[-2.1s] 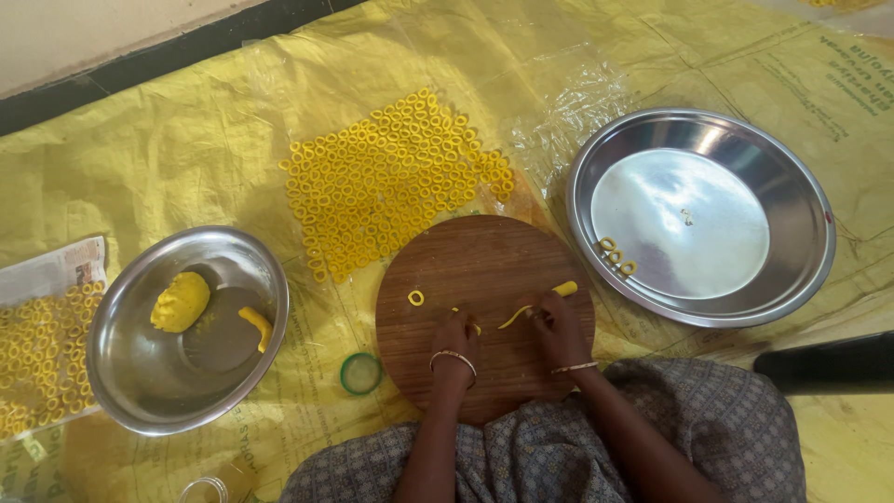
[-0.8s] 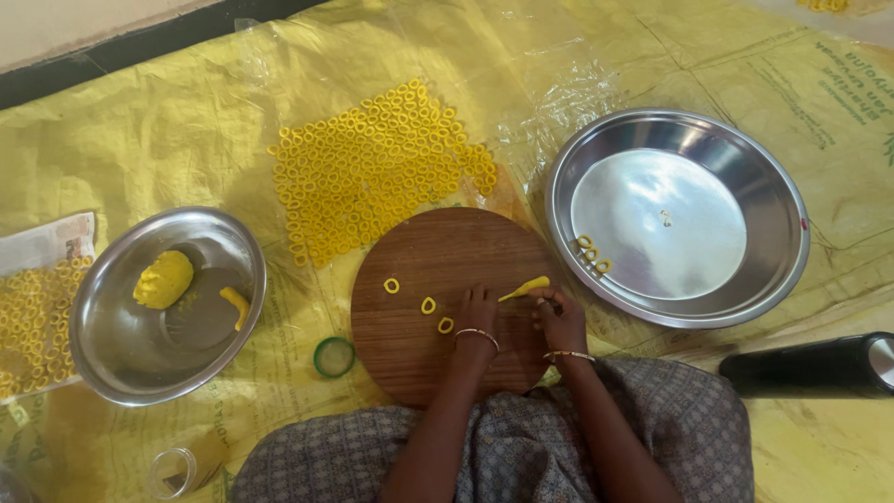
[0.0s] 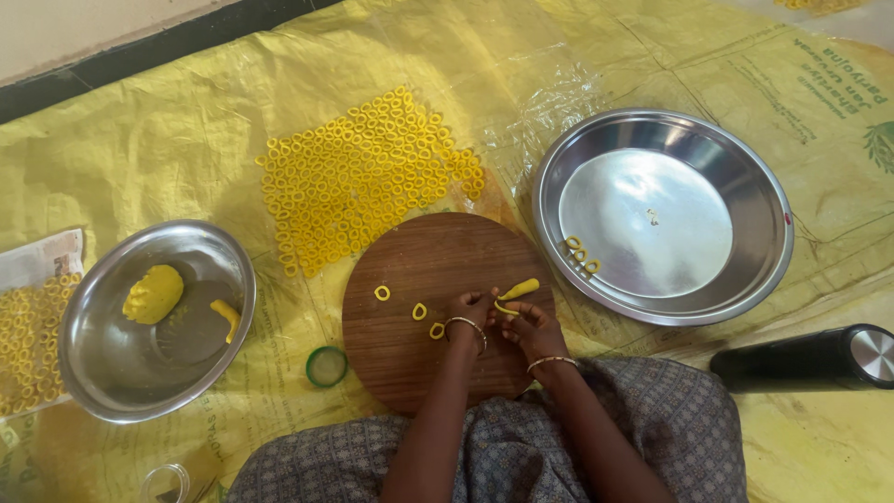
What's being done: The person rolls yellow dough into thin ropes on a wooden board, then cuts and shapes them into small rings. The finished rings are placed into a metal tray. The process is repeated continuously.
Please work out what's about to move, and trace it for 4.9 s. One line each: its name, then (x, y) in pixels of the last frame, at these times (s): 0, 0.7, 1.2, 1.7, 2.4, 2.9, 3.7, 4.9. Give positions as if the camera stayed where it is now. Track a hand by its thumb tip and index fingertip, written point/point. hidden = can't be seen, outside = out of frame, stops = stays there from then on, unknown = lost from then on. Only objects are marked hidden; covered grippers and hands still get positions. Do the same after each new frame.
yellow dough rope: (518, 291) (523, 291) (525, 289) (525, 289) (523, 293) (496, 294) (489, 318) (489, 318)
large steel tray: (662, 217) (662, 217) (662, 217) (662, 217) (662, 217) (662, 217) (656, 227) (663, 243)
yellow dough ring: (504, 309) (503, 298) (503, 300) (495, 290) (440, 331) (390, 316) (391, 337) (418, 280)
left hand: (496, 290)/(490, 299) (499, 303)/(497, 300) (504, 302)/(501, 305) (500, 308)/(494, 298) (463, 318)/(463, 316) (444, 311)/(445, 306) (457, 314)/(459, 308) (488, 313)/(487, 310)
right hand: (511, 318)/(508, 309) (510, 311)/(510, 303) (512, 310)/(508, 302) (508, 313)/(501, 298) (532, 301)/(531, 279) (501, 305)/(503, 286) (608, 317)/(610, 302) (488, 323)/(493, 311)

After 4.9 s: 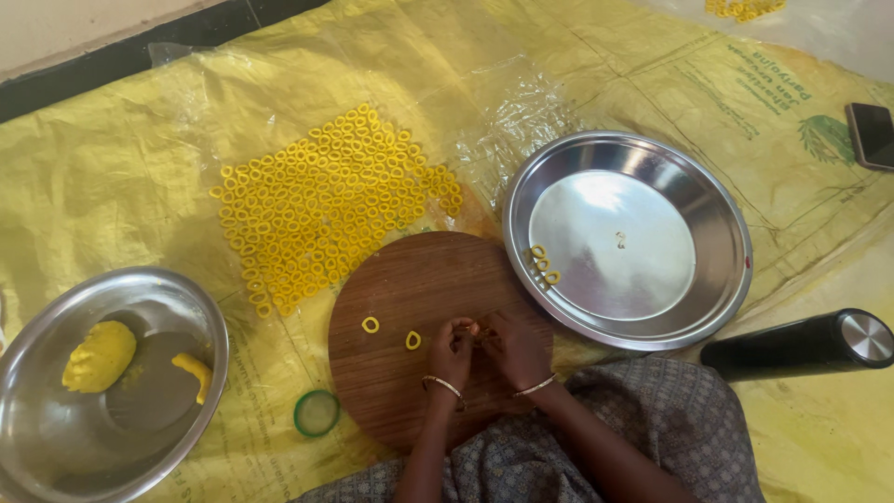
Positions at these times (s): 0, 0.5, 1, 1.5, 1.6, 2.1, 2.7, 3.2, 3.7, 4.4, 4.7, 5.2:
yellow dough ring: hidden hidden hidden hidden hidden hidden hidden (436, 355) (455, 343) (496, 301) (562, 254) (551, 260)
yellow dough ring: (475, 331) (585, 261) (567, 284) (569, 286) (570, 286) (568, 288) (540, 247) stops
left hand: (475, 326)/(472, 323) (465, 322)/(461, 315) (466, 323)/(464, 314) (466, 324)/(464, 315) (466, 323)/(464, 314) (465, 323)/(464, 315) (459, 325)/(460, 312) (425, 343)/(424, 341) (448, 341)/(445, 338) (466, 329)/(461, 320) stops
right hand: (480, 338)/(483, 325) (585, 262)/(589, 257) (567, 282)/(575, 283) (576, 283)/(573, 283) (576, 282)/(573, 281) (577, 281)/(574, 280) (582, 334)/(579, 318) (483, 339)/(471, 322) (477, 338)/(473, 319) (505, 302)/(499, 288) (561, 253)/(562, 249) (556, 254)/(555, 254)

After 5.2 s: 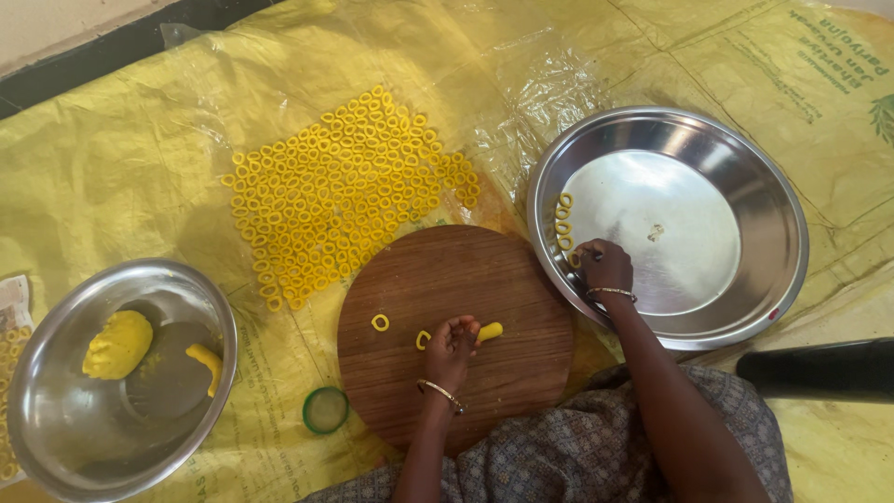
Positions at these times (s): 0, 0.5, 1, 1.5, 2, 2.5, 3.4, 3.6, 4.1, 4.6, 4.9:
yellow dough ring: (380, 323) (380, 323) (380, 323) (378, 323) (484, 321) (567, 265) (581, 276) stops
yellow dough ring: (423, 340) (423, 340) (423, 340) (423, 340) (423, 340) (423, 340) (423, 340) (423, 339) (422, 339) (471, 328) (476, 331)
left hand: (475, 325)/(471, 319) (471, 325)/(468, 319) (425, 320)/(424, 314) (376, 321)/(369, 318) (479, 321)/(472, 310) (473, 320)/(465, 310) (468, 323)/(463, 310) (436, 320)/(432, 310) (419, 335)/(412, 333) (466, 325)/(466, 314) (466, 324)/(468, 314)
right hand: (580, 252)/(580, 251) (585, 262)/(584, 256) (586, 252)/(585, 242) (576, 270)/(568, 257) (492, 316)/(488, 302) (575, 264)/(568, 255) (589, 271)/(591, 267) (594, 269)/(590, 262) (587, 269)/(581, 255) (486, 338)/(477, 317) (487, 329)/(477, 319)

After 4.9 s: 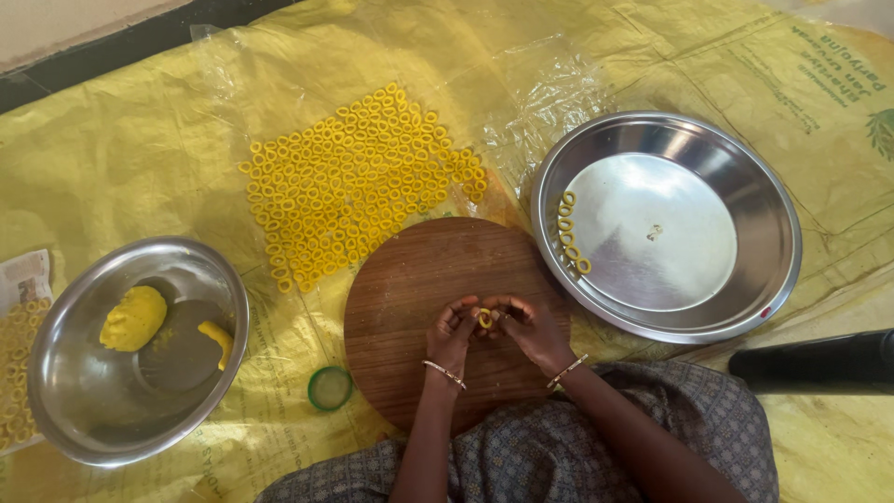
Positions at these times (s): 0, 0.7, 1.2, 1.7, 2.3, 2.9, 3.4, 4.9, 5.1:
yellow dough rope: (490, 323) (490, 323) (490, 323) (490, 323) (490, 323) (490, 323) (481, 324) (454, 334) (462, 334)
yellow dough ring: (485, 319) (637, 263) (599, 283) (595, 280) stops
left hand: (476, 311)/(477, 302) (470, 313)/(468, 303) (469, 313)/(465, 304) (469, 312)/(465, 303) (475, 324)/(480, 325) (530, 462)/(541, 447) (506, 442)/(498, 432) (386, 316)/(389, 312) (388, 315)/(391, 309)
right hand: (496, 317)/(486, 307) (645, 260)/(644, 256) (606, 276)/(604, 275) (598, 277)/(599, 276) (609, 269)/(598, 259) (516, 337)/(505, 326) (493, 355)/(488, 314) (466, 322)/(467, 307) (481, 326)/(478, 314)

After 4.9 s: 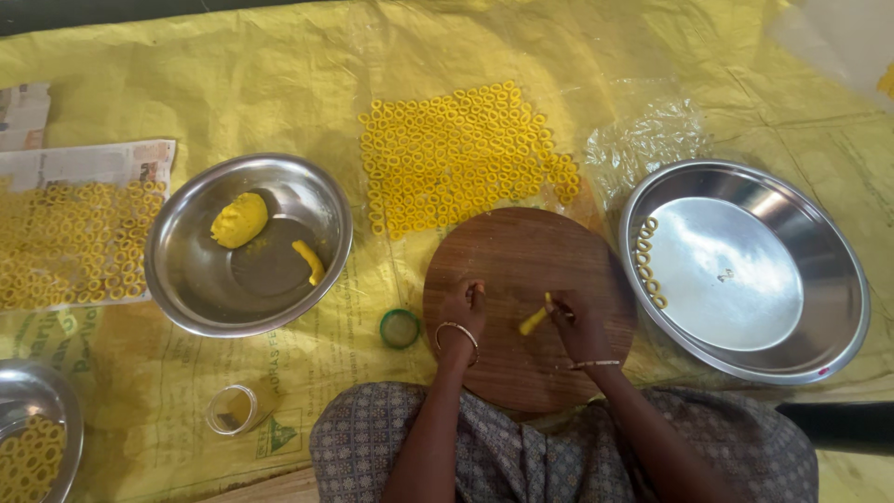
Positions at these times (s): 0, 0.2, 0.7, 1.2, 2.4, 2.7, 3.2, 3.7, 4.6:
yellow dough rope: (535, 319) (540, 321) (534, 323) (527, 325) (535, 321) (544, 302) (546, 315) (543, 312) (537, 299)
left hand: (481, 285)/(482, 283) (483, 284)/(484, 280) (488, 283)/(489, 281) (473, 286)/(472, 283) (486, 299)/(455, 274) stops
right hand: (550, 309)/(553, 297) (561, 317)/(559, 307) (499, 295)/(510, 258) (520, 335)/(514, 294) (540, 341)/(536, 303) (508, 337)/(509, 297) (513, 368)/(512, 325) (509, 360)/(508, 319) (503, 325)/(504, 289)

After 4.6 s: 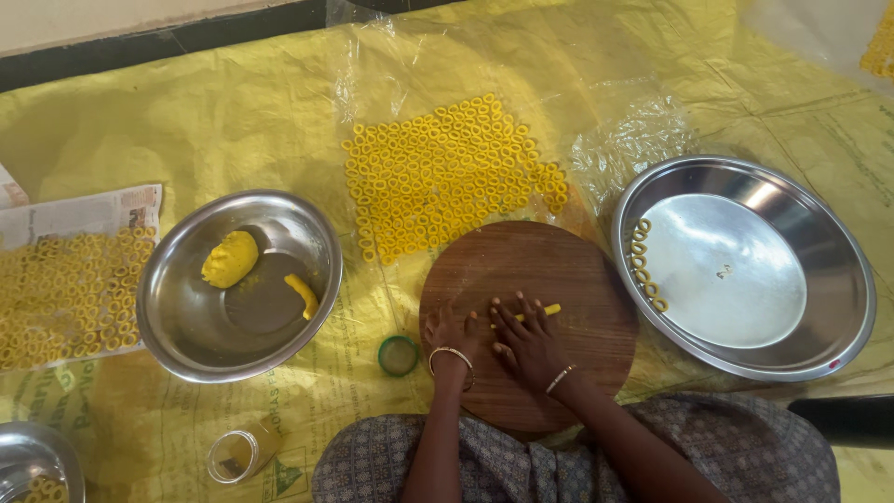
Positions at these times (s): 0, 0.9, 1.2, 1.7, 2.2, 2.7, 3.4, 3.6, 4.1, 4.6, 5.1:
yellow dough rope: (528, 316) (532, 326) (534, 321) (532, 313) (533, 310) (534, 310) (538, 321) (538, 320) (540, 323) stops
right hand: (496, 346)/(494, 308) (508, 368)/(509, 327) (511, 354)/(510, 316) (511, 339)/(511, 301) (512, 331)/(513, 292) (517, 327)/(516, 291) (526, 353)/(527, 314) (527, 348)/(527, 311) (537, 357)/(534, 318) (541, 364)/(540, 325) (542, 359)/(544, 319)

